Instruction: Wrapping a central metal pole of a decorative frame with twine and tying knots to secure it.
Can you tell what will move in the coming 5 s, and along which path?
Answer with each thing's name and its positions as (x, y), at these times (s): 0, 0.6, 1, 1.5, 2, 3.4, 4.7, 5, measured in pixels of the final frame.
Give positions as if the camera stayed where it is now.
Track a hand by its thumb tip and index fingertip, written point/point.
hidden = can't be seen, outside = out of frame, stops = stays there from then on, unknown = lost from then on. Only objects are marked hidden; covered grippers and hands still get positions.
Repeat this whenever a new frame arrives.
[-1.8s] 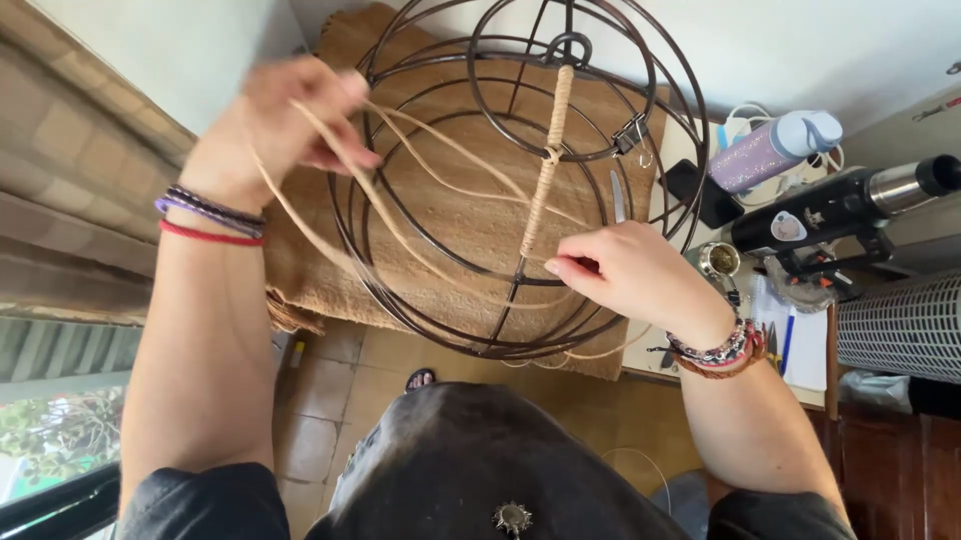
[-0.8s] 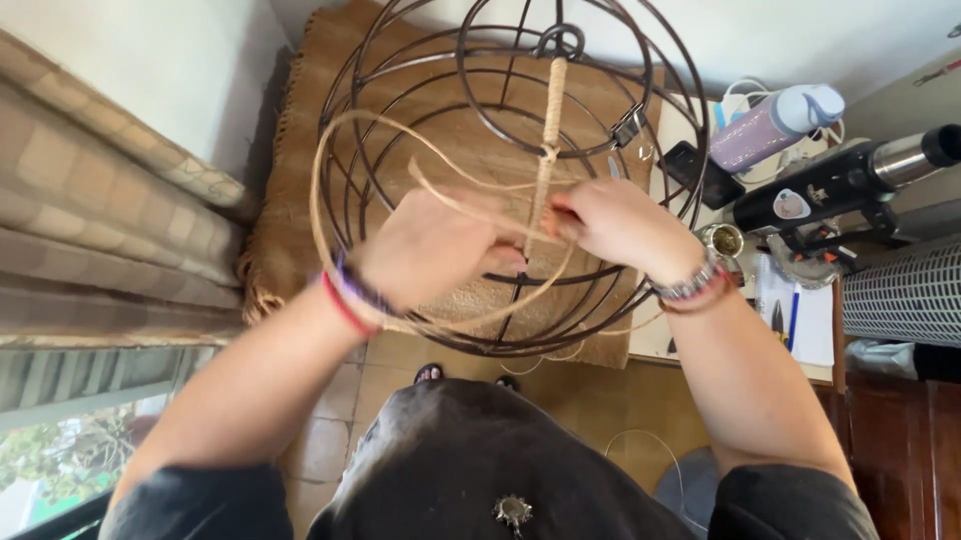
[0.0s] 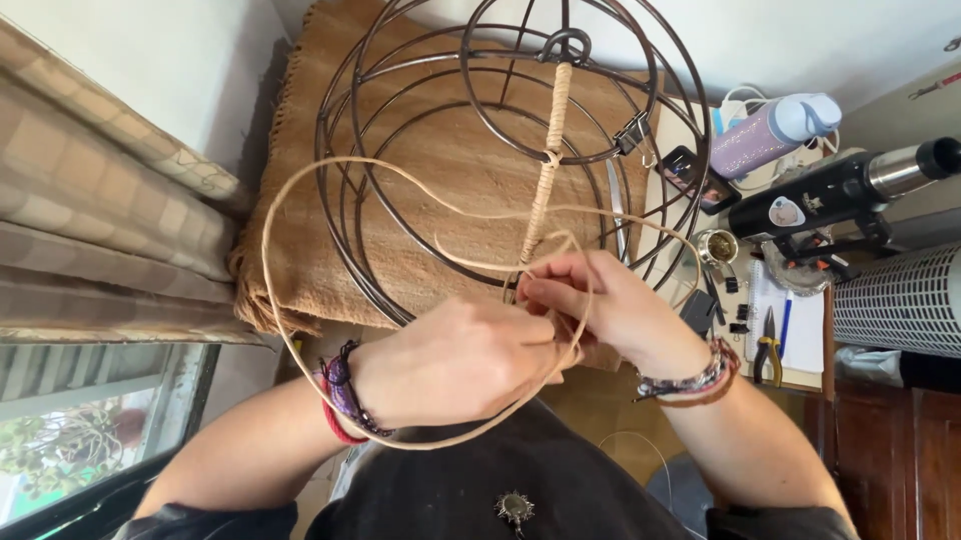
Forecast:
tan twine strand: (488, 262) (453, 223) (497, 251) (518, 253) (513, 222) (512, 243) (534, 242) (546, 248)
left hand: (567, 368)/(552, 367) (366, 124)/(315, 137) (466, 347)/(453, 336) (508, 272)/(501, 277) (521, 267)/(514, 261) (512, 285)/(484, 299) (438, 211)/(400, 166) (487, 292)/(492, 291)
right hand: (531, 285)/(523, 300) (545, 280)/(548, 303) (586, 266)/(569, 264) (546, 238)/(546, 242) (547, 234)/(532, 252) (595, 265)/(598, 256) (564, 290)/(579, 306) (599, 284)/(607, 308)

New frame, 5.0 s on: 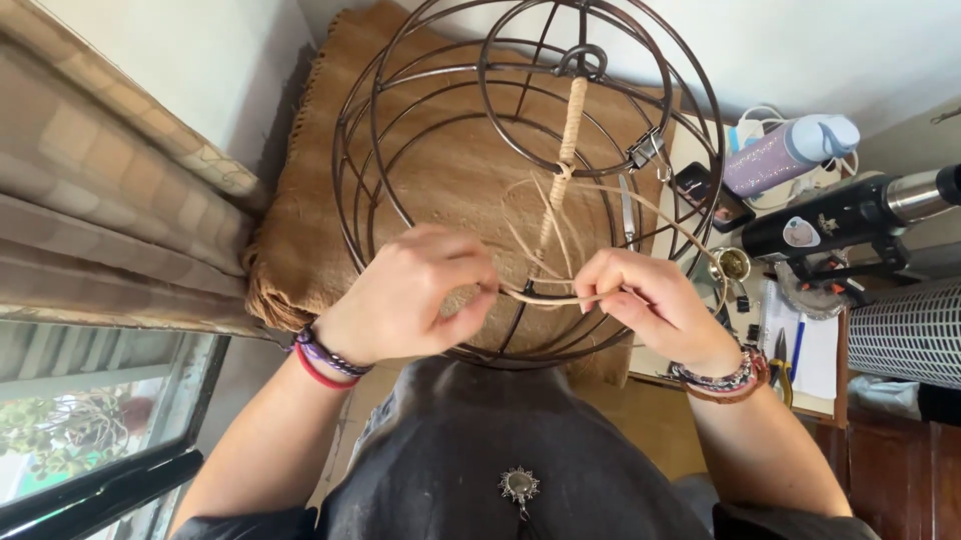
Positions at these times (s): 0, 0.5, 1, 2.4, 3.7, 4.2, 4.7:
tan twine strand: (553, 255) (568, 228) (546, 206) (550, 246) (553, 221) (545, 231) (541, 233)
left hand: (492, 296)/(497, 296) (552, 288)/(558, 260) (528, 294)/(521, 279) (507, 236)/(458, 239) (522, 285)/(501, 278) (516, 346)/(502, 341) (529, 371)/(504, 361)
right hand: (604, 294)/(611, 318) (610, 267)/(597, 295) (570, 235)/(575, 252) (579, 287)/(575, 319) (544, 325)/(548, 317) (534, 330)/(535, 304) (557, 357)/(558, 344)

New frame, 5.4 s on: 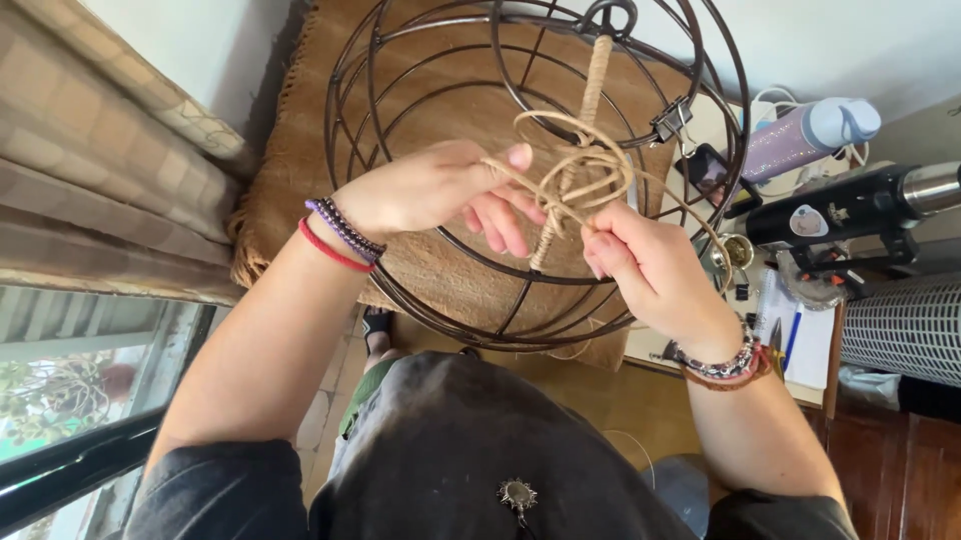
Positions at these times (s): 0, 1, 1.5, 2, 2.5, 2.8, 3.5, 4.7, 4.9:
tan twine strand: (571, 183) (566, 202) (558, 215) (560, 209) (563, 204) (564, 204) (557, 212) (552, 222) (559, 218)
black binder clip: (671, 118) (671, 118) (671, 118) (671, 118) (671, 118) (671, 118) (578, 322) (518, 304) (526, 302)
left hand: (533, 143)/(535, 227) (531, 320)/(487, 314) (559, 356)/(555, 354) (540, 352)/(531, 357) (546, 355)/(526, 348) (540, 351)/(511, 353) (517, 344)/(519, 331) (516, 345)/(496, 343) (510, 345)/(487, 345)
right hand: (597, 235)/(592, 260) (608, 230)/(593, 187) (584, 321)/(569, 318) (594, 271)/(551, 273) (679, 202)/(673, 188) (694, 122)/(660, 158) (593, 338)/(603, 332) (522, 321)/(549, 332) (504, 326)/(544, 317)

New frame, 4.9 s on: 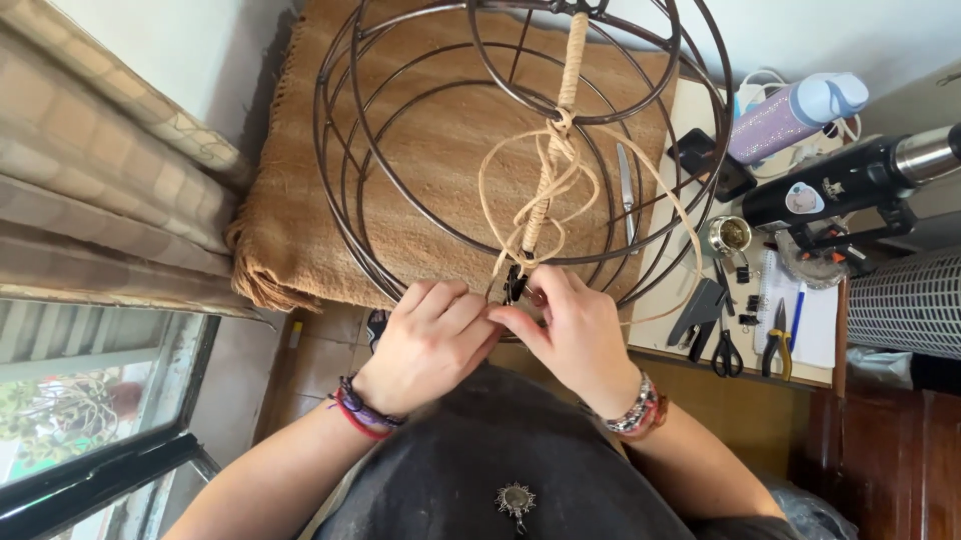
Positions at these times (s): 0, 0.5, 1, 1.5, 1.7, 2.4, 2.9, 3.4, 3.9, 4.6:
tan twine strand: (541, 195) (549, 192) (547, 175) (548, 212) (532, 215) (543, 204) (560, 227) (550, 212) (538, 211) (552, 216)
left hand: (499, 324)/(478, 326) (492, 151)/(479, 133) (488, 130)/(492, 125) (328, 243)/(389, 208) (317, 213)/(338, 218) (325, 77)/(366, 49) (434, 211)/(492, 129) (539, 352)/(589, 298) (234, 247)/(140, 163) (521, 159)/(547, 145)
right hand: (493, 308)/(534, 297) (662, 184)/(653, 179) (610, 164)/(616, 140) (543, 335)/(556, 321) (535, 328)/(527, 309) (579, 359)/(556, 345) (575, 364)/(563, 361) (568, 347)/(537, 337) (661, 210)/(666, 171) (597, 194)/(595, 161)

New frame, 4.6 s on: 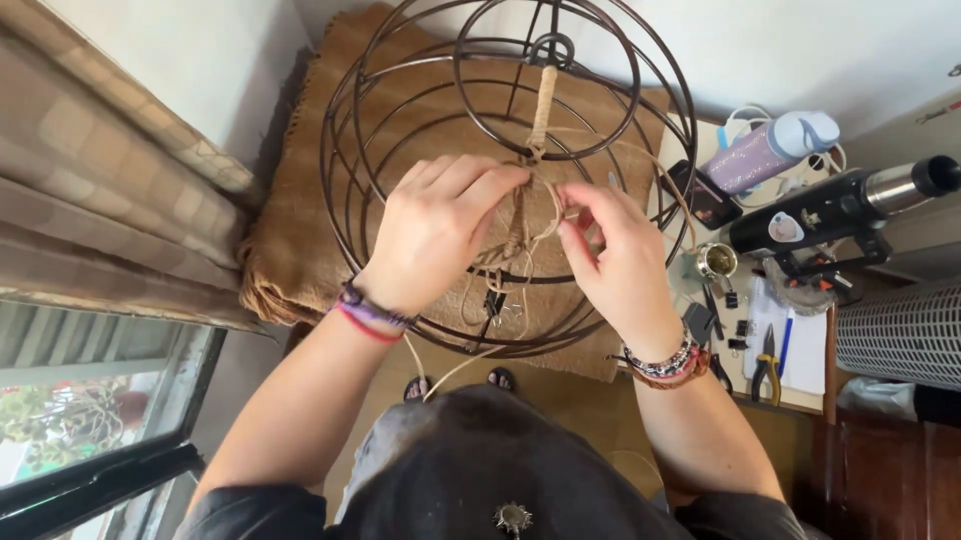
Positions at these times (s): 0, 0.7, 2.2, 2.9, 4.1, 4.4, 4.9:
tan twine strand: (526, 240) (524, 226) (532, 279) (532, 298) (518, 261) (527, 322) (516, 301)
left hand: (497, 191)/(519, 180) (521, 233)/(534, 264) (531, 380)/(548, 350) (470, 392)/(490, 405) (509, 268)/(531, 288) (484, 332)/(504, 321) (383, 259)/(375, 222)
right hand: (567, 222)/(564, 194) (585, 245)/(561, 246) (609, 370)/(547, 398) (570, 337)/(547, 331) (511, 328)/(510, 284) (599, 314)/(571, 356) (612, 276)/(640, 329)

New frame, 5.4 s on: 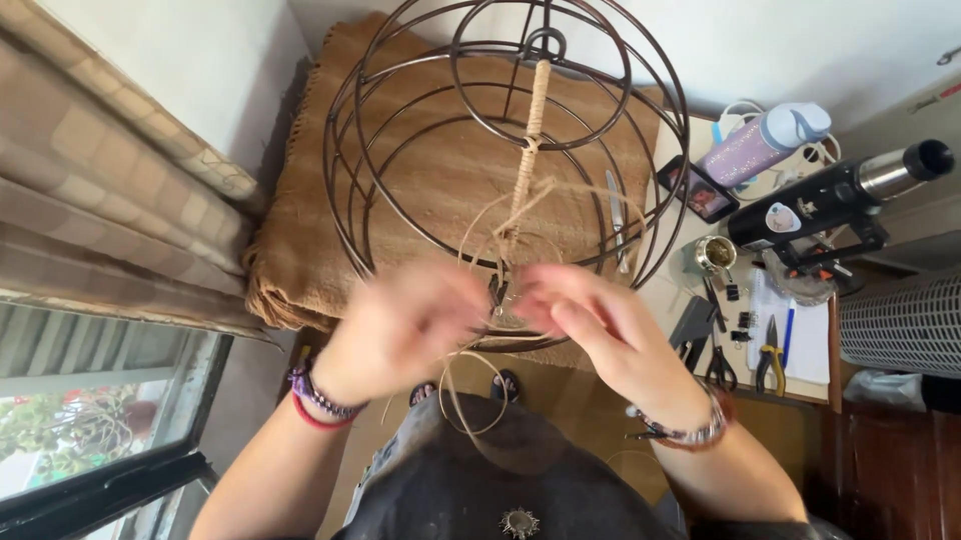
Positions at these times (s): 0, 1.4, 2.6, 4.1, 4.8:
tan twine strand: (510, 255) (539, 238) (586, 240) (524, 275) (492, 216)
left hand: (469, 309)/(487, 307) (488, 301)/(478, 317) (542, 341)/(559, 287) (549, 360)/(542, 369) (328, 195)/(362, 215)
right hand: (554, 298)/(520, 274) (541, 349)/(534, 326) (569, 313)/(539, 356) (535, 290)/(490, 263) (570, 337)/(564, 328)

